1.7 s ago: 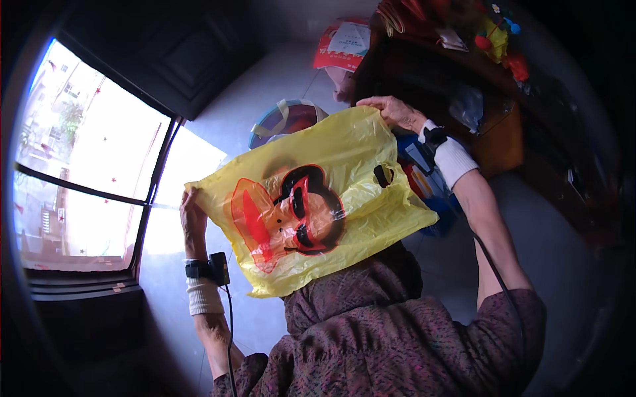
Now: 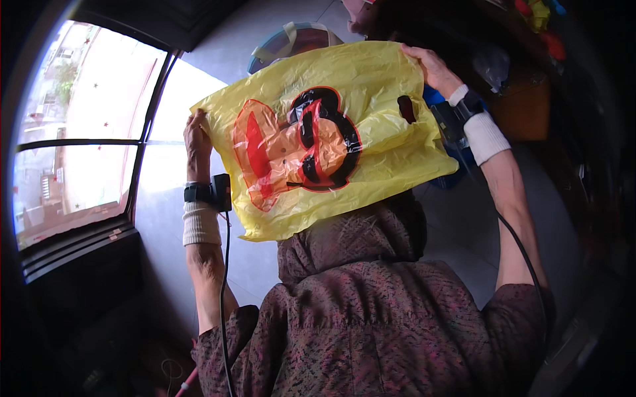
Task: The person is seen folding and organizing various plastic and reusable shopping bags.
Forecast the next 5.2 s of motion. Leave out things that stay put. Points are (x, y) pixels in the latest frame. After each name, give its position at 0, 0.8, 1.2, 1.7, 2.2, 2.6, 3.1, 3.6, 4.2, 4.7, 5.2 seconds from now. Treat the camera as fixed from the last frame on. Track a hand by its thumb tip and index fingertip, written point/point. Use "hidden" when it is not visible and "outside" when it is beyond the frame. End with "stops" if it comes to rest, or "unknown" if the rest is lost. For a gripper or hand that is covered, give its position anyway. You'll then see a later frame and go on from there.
yellow plastic bag with monkey print: (323, 139) (326, 141) (326, 140) (328, 144) (335, 142) (334, 143) (342, 147) (332, 148) (332, 159) (320, 152) (301, 140)
left hand: (197, 112)/(201, 112) (233, 162)/(237, 164) (230, 158)/(234, 160) (237, 160)/(236, 158) (231, 184)/(209, 166) (244, 196)/(235, 174) (237, 194)/(240, 192) (241, 178)/(247, 179) (236, 155)/(241, 150) (222, 146)/(228, 144) (217, 88)/(220, 81)
right hand: (400, 43)/(394, 48) (440, 114)/(430, 99) (421, 124)/(414, 114) (433, 121)/(427, 111) (446, 132)/(449, 103) (449, 139)/(434, 119) (453, 142)/(448, 131) (443, 133)/(436, 130) (437, 135)/(431, 135) (436, 100)/(437, 96) (254, 83)/(246, 69)

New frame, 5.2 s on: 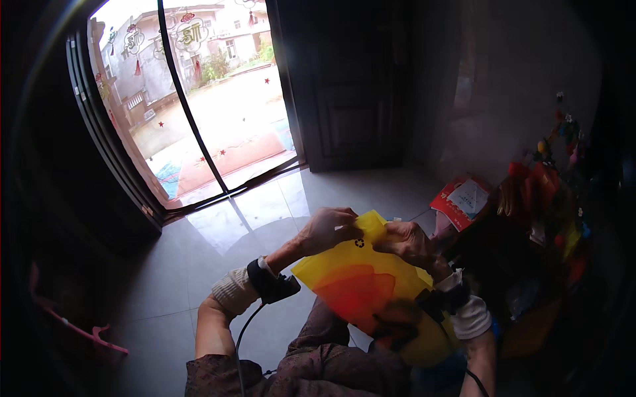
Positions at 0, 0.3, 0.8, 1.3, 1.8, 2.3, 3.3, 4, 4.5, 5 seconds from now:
yellow plastic bag with monkey print: (378, 288) (385, 266) (377, 216) (367, 198) (415, 187) (408, 164) (486, 197) (479, 179) (437, 175) (390, 283)
left hand: (359, 232)/(359, 229) (374, 202)/(377, 200) (317, 121)/(316, 124) (375, 133)/(375, 129) (342, 130)/(346, 113) (384, 142)/(389, 138) (452, 192)/(448, 191) (381, 205)/(386, 173) (406, 172)/(411, 171) (378, 239)/(385, 230)
right hand: (377, 244)/(375, 233) (390, 224)/(384, 219) (451, 265)/(450, 262) (436, 218)/(444, 165) (453, 133)/(448, 129) (460, 157)/(454, 152) (523, 151)/(515, 126) (546, 128)/(535, 121) (504, 215)/(511, 189) (435, 269)/(432, 258)

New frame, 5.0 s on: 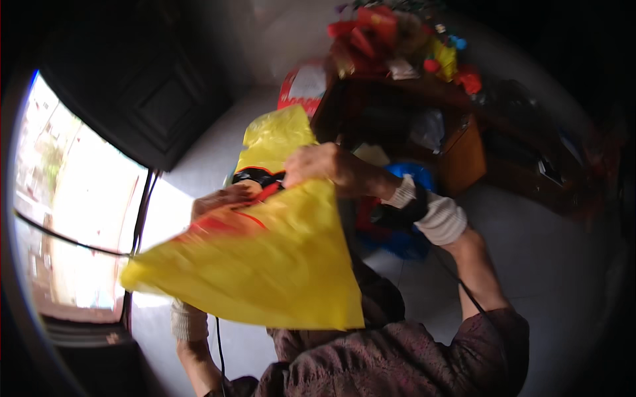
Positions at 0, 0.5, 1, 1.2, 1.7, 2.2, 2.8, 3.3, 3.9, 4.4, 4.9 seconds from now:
yellow plastic bag with monkey print: (273, 238) (307, 271) (271, 224) (274, 222) (276, 209) (279, 223) (288, 255) (277, 237) (280, 226) (277, 222) (281, 226)
left hand: (231, 202)/(231, 187) (281, 289)/(284, 280) (264, 269)/(251, 260) (277, 254)/(257, 227) (285, 248)/(271, 224) (250, 232)/(247, 228) (274, 285)/(274, 264) (254, 259)/(261, 262) (283, 246)/(274, 222) (280, 244)/(267, 219) (260, 235)/(247, 217)
right hand: (302, 195)/(291, 186) (329, 262)/(320, 254) (311, 229)/(314, 228) (312, 231)/(315, 221) (290, 254)/(276, 223) (291, 207)/(294, 187) (322, 257)/(315, 254) (296, 225)/(302, 225) (301, 214)/(303, 205) (284, 254)/(271, 220) (295, 260)/(280, 230)

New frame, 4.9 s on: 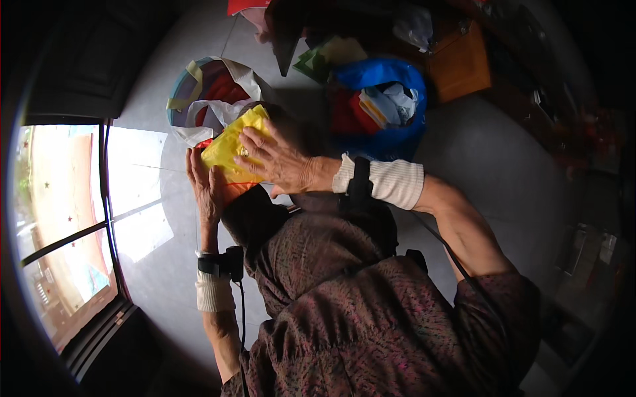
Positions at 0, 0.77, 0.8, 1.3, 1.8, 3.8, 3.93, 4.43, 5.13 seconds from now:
yellow plastic bag with monkey print: (237, 149) (210, 88) (205, 88) (249, 57) outside hidden hidden hidden outside
folded white and yellow plastic bag: hidden hidden hidden hidden hidden (372, 116) (372, 115) (388, 97) (369, 75)
folded white plastic bag with green print: hidden hidden hidden hidden hidden hidden hidden (379, 64) outside
left hand: (214, 166)/(196, 148) (190, 103)/(194, 88) (186, 102)/(191, 89) (171, 57)/(178, 58) (327, 92)/(320, 84) (330, 88)/(323, 85) (329, 87)/(325, 81) (341, 86)/(333, 80) (343, 71)/(356, 65)
right hand: (260, 186)/(235, 154) (255, 121)/(241, 107) (256, 122)/(241, 108) (295, 85)/(284, 61) outside (378, 125)/(379, 121) (379, 126)/(380, 122) (410, 96)/(401, 91) (403, 65)/(395, 44)

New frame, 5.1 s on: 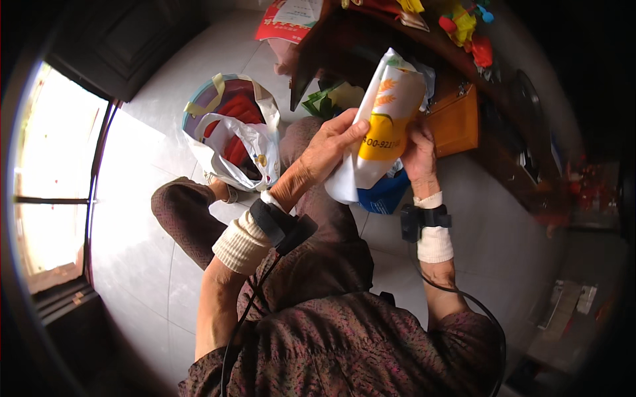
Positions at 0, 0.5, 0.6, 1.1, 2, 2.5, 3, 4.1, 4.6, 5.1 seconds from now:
folded white and yellow plastic bag: (383, 129) (348, 125) (359, 119) (380, 118) (345, 107) (349, 81) outside hidden hidden hidden
folded white plastic bag with green print: (396, 63) (325, 82) (308, 95) (308, 106) (330, 52) (343, 34) outside hidden hidden hidden
left hand: (366, 122)/(376, 118) (324, 124)/(333, 121) (303, 117)/(314, 115) (294, 124)/(303, 120) (306, 126)/(320, 130) (332, 101)/(336, 99) (370, 96)/(362, 92) (342, 111)/(341, 104) (339, 114)/(338, 108) (345, 109)/(343, 105)
right hand: (412, 125)/(408, 105) (376, 123)/(379, 98) (387, 118)/(388, 99) (409, 118)/(407, 99) (381, 98)/(379, 93) (360, 110)/(356, 91) outside (408, 7)/outside (361, 173)/(365, 164) (380, 171)/(381, 164)

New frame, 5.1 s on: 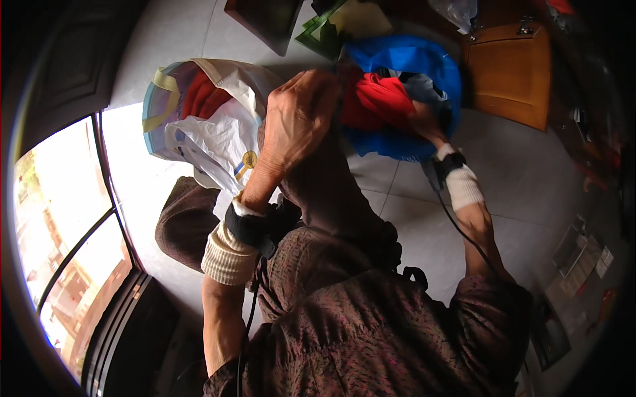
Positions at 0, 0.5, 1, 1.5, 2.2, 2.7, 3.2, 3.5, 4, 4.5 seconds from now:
red fabric bag with gold double-happiness print: (380, 102) (383, 90) (279, 37) (304, 29) (278, 63) (84, 145) (84, 138) (89, 132) (98, 200) (129, 187)
red fabric bag with gold lettering: hidden hidden (367, 103) (370, 99) (496, 87) (270, 119) (217, 131) (218, 135) (206, 204) (161, 239)
left hand: (334, 90)/(331, 79) (344, 97)/(344, 65) (282, 59)/(250, 39) (311, 55)/(279, 29) (287, 85)/(256, 58) (257, 154)/(226, 134) (160, 190)/(169, 135) (185, 199)/(184, 144) (164, 204)/(180, 149) (164, 230)/(164, 191)
right hand: (405, 113)/(406, 102) (435, 84)/(420, 59) (366, 115)/(365, 110) (383, 118)/(381, 107) (518, 143)/(527, 120) (372, 124)/(382, 102) (316, 103)/(322, 91) (317, 109)/(323, 93) (254, 261)/(226, 201) (227, 283)/(207, 255)

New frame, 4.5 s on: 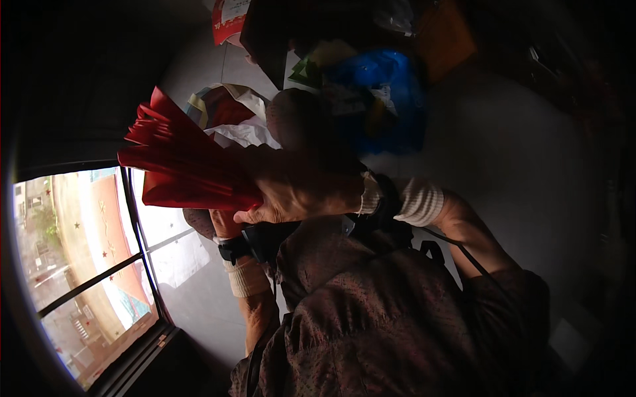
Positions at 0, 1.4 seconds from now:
red fabric bag with gold double-happiness print: (179, 134) outside
red fabric bag with gold lettering: (194, 179) outside
left hand: (196, 188)/(201, 168) (337, 103)/(333, 95)
right hand: (245, 208)/(233, 156) outside

